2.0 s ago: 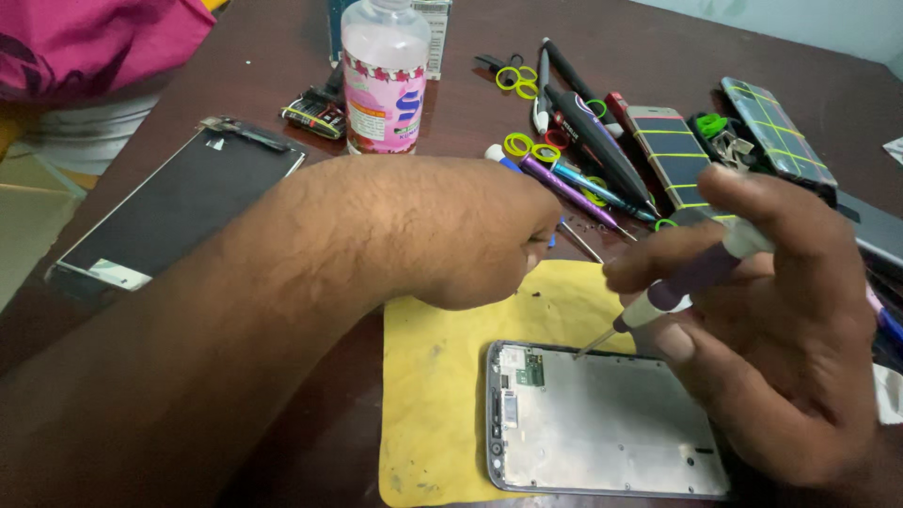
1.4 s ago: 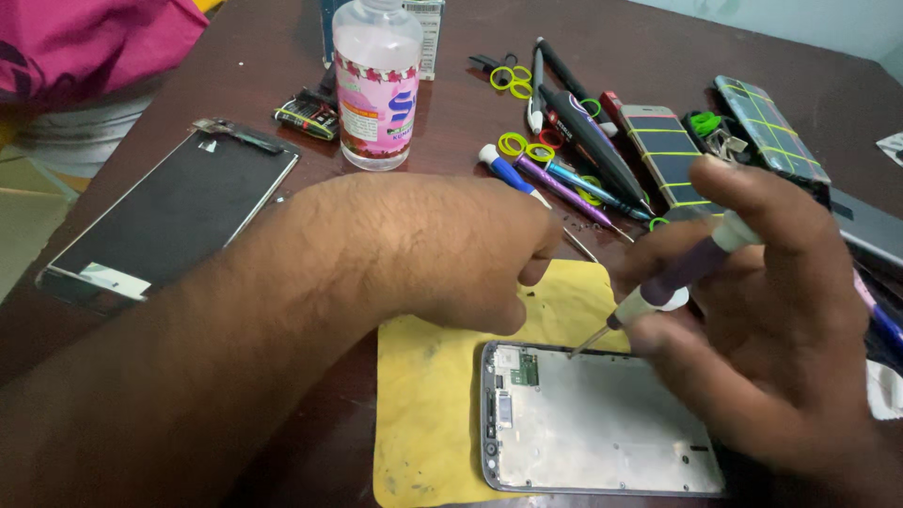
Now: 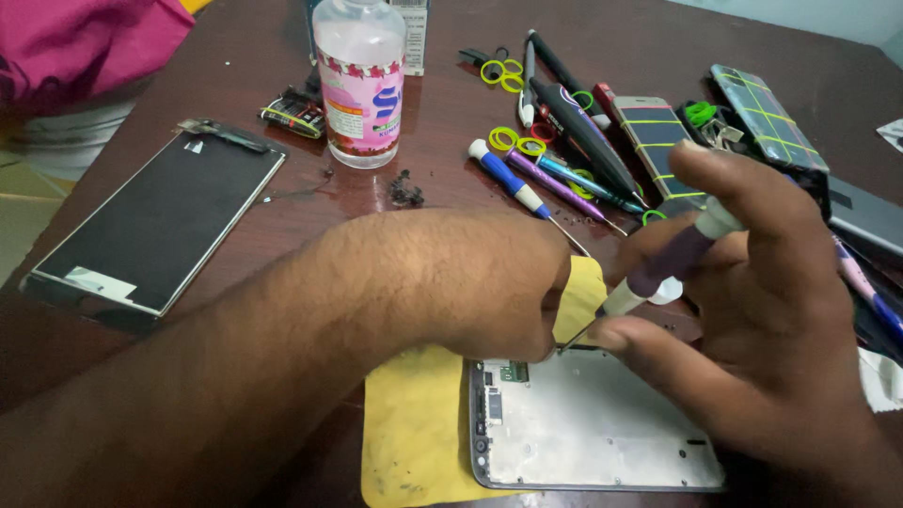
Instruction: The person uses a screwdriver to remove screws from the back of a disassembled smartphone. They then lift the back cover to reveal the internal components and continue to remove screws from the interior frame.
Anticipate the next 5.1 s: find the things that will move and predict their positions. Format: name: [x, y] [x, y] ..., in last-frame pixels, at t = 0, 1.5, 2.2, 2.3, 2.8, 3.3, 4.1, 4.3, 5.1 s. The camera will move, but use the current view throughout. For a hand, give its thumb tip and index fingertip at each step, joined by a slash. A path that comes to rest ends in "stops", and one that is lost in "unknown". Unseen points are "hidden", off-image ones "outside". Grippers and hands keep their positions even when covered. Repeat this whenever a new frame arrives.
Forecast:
purple and white screwdriver: [659, 270] [680, 265] [688, 262] [684, 260] [661, 267] [660, 285] [669, 276] [672, 273] [673, 269]
disassembled smartphone with silver inner plate: [593, 419] [594, 424] [568, 448] [568, 447] [566, 447] [569, 448] [565, 451] [564, 451] [555, 443]
left hand: [527, 355]/[529, 338] [460, 369]/[429, 327] [514, 375]/[510, 350] [501, 386]/[509, 347] [510, 394]/[521, 349] [513, 389]/[520, 353] [510, 394]/[480, 352] [524, 398]/[489, 345] [529, 326]/[510, 310]
right hand: [622, 332]/[682, 150] [653, 300]/[712, 154] [654, 300]/[756, 147] [644, 301]/[741, 145] [633, 315]/[698, 159] [619, 329]/[686, 202] [643, 324]/[696, 165] [658, 321]/[708, 171] [644, 325]/[716, 171]

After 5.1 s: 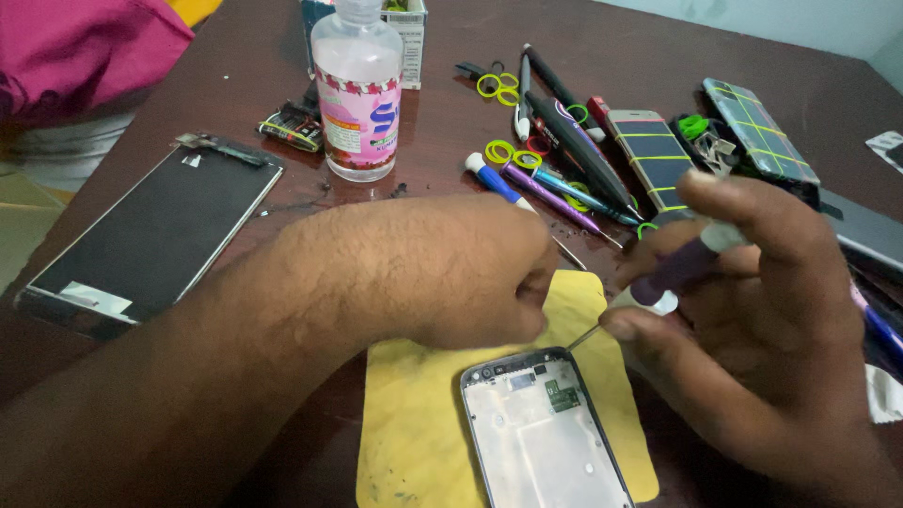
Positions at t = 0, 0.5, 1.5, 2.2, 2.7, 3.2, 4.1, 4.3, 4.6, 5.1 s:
purple and white screwdriver: [663, 279] [662, 273] [666, 277] [666, 279] [676, 292] [742, 256] [721, 253] [719, 253] [698, 266] [666, 293]
left hand: [522, 336]/[504, 320] [495, 334]/[495, 298] [518, 339]/[515, 323] [538, 371]/[539, 342] [548, 382]/[550, 346] [551, 375]/[560, 338] [567, 385]/[564, 337] [574, 388]/[557, 348] [551, 311]/[554, 253] [475, 295]/[516, 263]
right hand: [635, 334]/[702, 183] [633, 327]/[699, 166] [641, 324]/[689, 170] [647, 337]/[686, 177] [640, 329]/[696, 190] [690, 294]/[794, 160] [674, 284]/[773, 157] [679, 282]/[775, 155] [659, 301]/[755, 165] [639, 333]/[707, 189]

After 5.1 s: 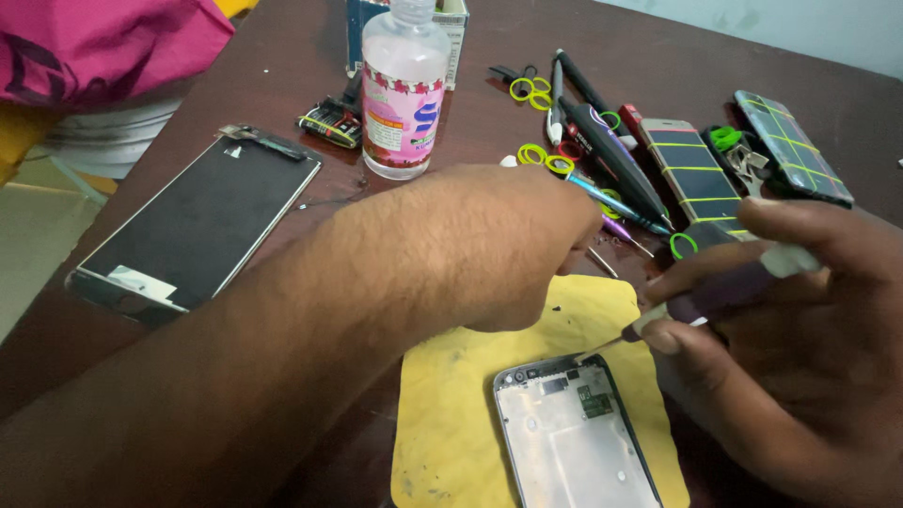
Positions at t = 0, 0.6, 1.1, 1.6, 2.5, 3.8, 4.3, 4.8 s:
purple and white screwdriver: [705, 299] [709, 297] [831, 237] [715, 282] [710, 288] [787, 260] [672, 361] [729, 348]
disassembled smartphone with silver inner plate: [578, 457] [578, 457] [578, 457] [580, 449] [584, 449] [586, 445] [589, 447] [627, 441]
left hand: [508, 293]/[548, 264] [500, 304]/[546, 282] [514, 313]/[528, 298] [526, 395]/[526, 347] [533, 395]/[526, 360] [526, 387]/[493, 349] [541, 395]/[472, 351] [600, 411]/[546, 372]
right hand: [674, 339]/[755, 197] [687, 339]/[761, 201] [836, 232]/[899, 172] [682, 314]/[760, 187] [682, 330]/[745, 187] [766, 286]/[770, 193] [631, 415]/[625, 382] [666, 396]/[657, 380]

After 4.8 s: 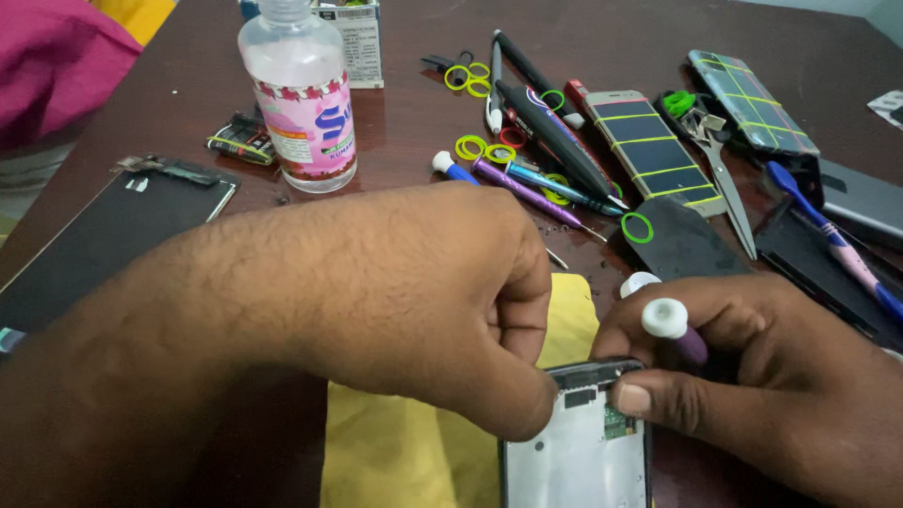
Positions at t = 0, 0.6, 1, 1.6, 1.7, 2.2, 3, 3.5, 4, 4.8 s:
purple and white screwdriver: [686, 340] [671, 285] [766, 223] [759, 216] [742, 225] [719, 237] [651, 281] [639, 279] [615, 281] [618, 277]
disassembled smartphone with silver inner plate: [578, 454] [567, 459] [566, 463] [559, 467] [557, 465] [540, 459] [530, 465] [537, 466] [531, 466] [528, 472]
left hand: [528, 434]/[473, 394] [504, 387]/[470, 362] [487, 380]/[462, 373] [476, 341]/[441, 354] [489, 382]/[450, 366] [490, 395]/[463, 367] [507, 428]/[460, 366] [506, 423]/[470, 352] [511, 425]/[476, 352] [505, 424]/[474, 341]
right hand: [625, 397]/[617, 381] [629, 311]/[600, 316] [740, 214]/[747, 170] [699, 203]/[692, 223] [681, 217]/[689, 210] [675, 250]/[782, 133] [620, 312]/[688, 181] [597, 321]/[669, 168] [574, 334]/[616, 184] [563, 328]/[623, 185]

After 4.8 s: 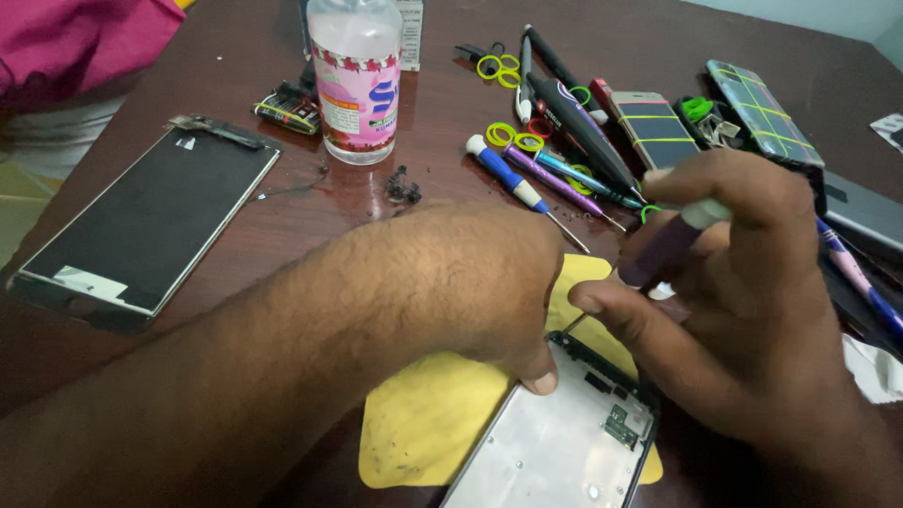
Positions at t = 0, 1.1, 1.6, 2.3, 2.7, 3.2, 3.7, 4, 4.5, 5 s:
purple and white screwdriver: [653, 258] [681, 254] [662, 241] [664, 258] [667, 261] [673, 263] [684, 256] [678, 256] [680, 260] [677, 269]
left hand: [534, 395]/[500, 318] [547, 396]/[520, 315] [543, 389]/[517, 319] [537, 394]/[502, 328] [540, 400]/[507, 327] [528, 367]/[501, 329] [478, 324]/[467, 273] [473, 316]/[481, 263] [558, 371]/[549, 335] [556, 379]/[550, 340]
right hand: [592, 306]/[667, 169] [604, 309]/[603, 252] [632, 288]/[681, 150] [622, 303]/[689, 146] [639, 317]/[695, 161] [641, 316]/[705, 158] [639, 322]/[720, 152] [629, 311]/[706, 151] [645, 315]/[709, 148] [645, 320]/[694, 169]

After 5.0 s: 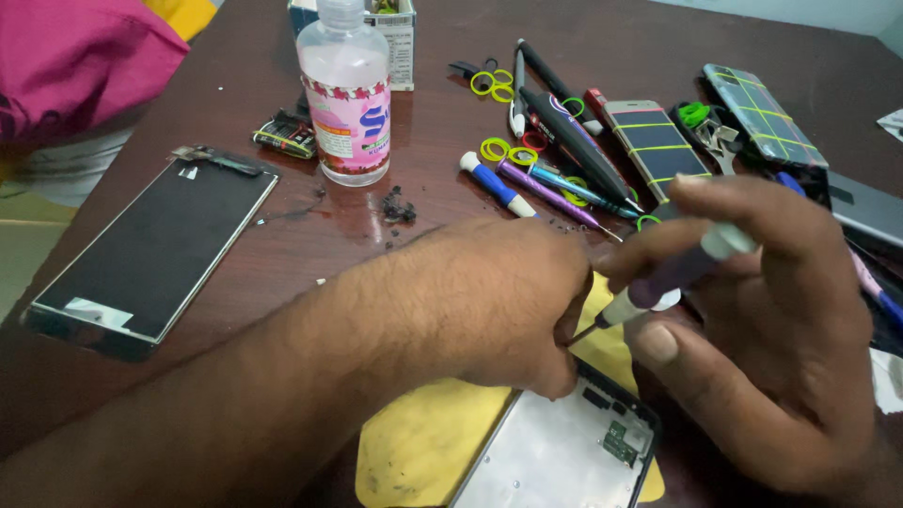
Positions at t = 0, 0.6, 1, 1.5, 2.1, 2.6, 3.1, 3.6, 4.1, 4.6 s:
purple and white screwdriver: [666, 281] [769, 211] [740, 225] [739, 226] [744, 215] [745, 214] [798, 198] [800, 204] [709, 284] [634, 314]
disassembled smartphone with silver inner plate: [556, 453] [555, 448] [556, 451] [556, 451] [631, 456] [666, 467] [661, 349] [562, 391] [555, 454] [564, 452]
left hand: [552, 391]/[548, 351] [559, 377]/[534, 348] [511, 324]/[496, 289] [489, 300]/[517, 282] [579, 436]/[578, 375] [623, 498]/[616, 401] [600, 324]/[666, 227] [539, 339]/[534, 305] [482, 388]/[484, 374] [476, 354]/[486, 340]
right hand: [638, 331]/[677, 182] [709, 251]/[785, 171] [697, 247]/[795, 151] [689, 239]/[786, 137] [694, 236]/[791, 130] [700, 235]/[791, 134] [750, 205]/[868, 134] [764, 206]/[880, 127] [664, 307]/[802, 110] [607, 351]/[674, 209]

